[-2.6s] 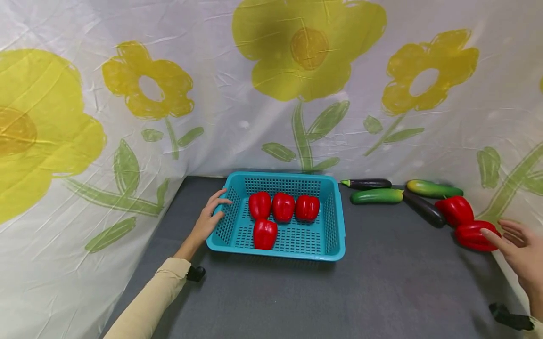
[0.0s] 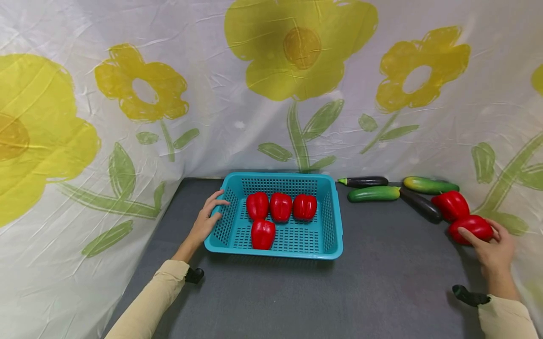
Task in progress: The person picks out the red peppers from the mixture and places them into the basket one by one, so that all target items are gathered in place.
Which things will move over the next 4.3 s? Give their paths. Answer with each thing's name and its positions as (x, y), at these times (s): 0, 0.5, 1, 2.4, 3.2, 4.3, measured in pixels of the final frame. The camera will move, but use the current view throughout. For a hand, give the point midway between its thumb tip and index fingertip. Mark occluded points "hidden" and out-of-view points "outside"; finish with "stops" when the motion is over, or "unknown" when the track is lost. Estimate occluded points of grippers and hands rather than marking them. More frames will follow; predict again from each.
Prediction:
red bell pepper: (471, 230) (470, 229) hidden (399, 207) (378, 204) (338, 197)

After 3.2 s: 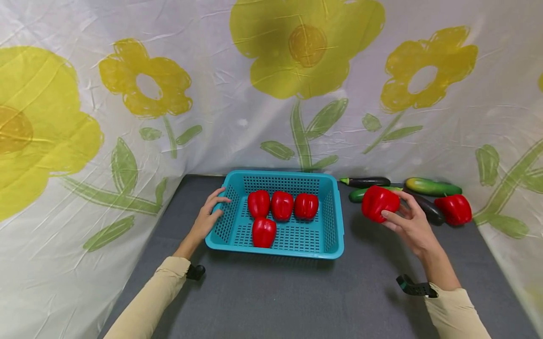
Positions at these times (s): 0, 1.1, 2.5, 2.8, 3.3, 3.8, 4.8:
red bell pepper: (381, 204) (341, 197) (308, 202) (304, 204) (297, 210) (293, 218) (290, 228)
right hand: (376, 201) (337, 191) (303, 193) (299, 195) (291, 201) (285, 208) (282, 219)

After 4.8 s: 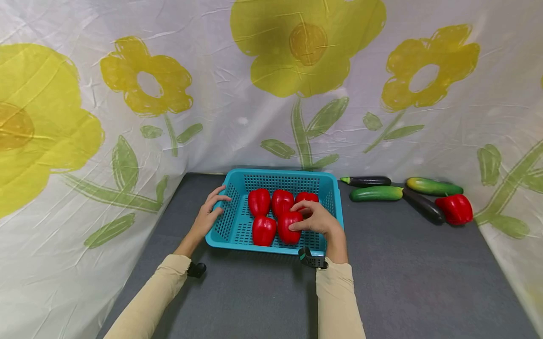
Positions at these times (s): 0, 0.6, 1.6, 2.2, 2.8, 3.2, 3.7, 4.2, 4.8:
right hand: (282, 217) (281, 218) (294, 207) (315, 198) (344, 197) (361, 202) (388, 211) (413, 219) (436, 216)

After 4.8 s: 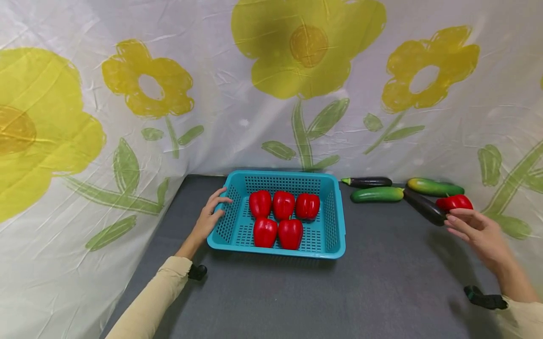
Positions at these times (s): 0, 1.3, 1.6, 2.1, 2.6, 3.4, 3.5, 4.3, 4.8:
red bell pepper: (456, 207) (456, 207) (456, 209) (456, 209) (459, 207) (450, 191) (446, 188) (418, 178) (397, 178)

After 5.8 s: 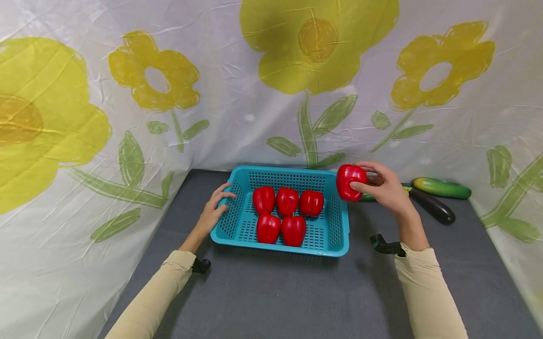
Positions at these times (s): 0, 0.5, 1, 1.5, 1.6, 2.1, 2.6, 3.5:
red bell pepper: (351, 183) (335, 183) (325, 200) (319, 211) (319, 213) (321, 217) (323, 219) (324, 224)
right hand: (344, 175) (330, 175) (316, 191) (309, 202) (308, 204) (311, 208) (313, 210) (312, 215)

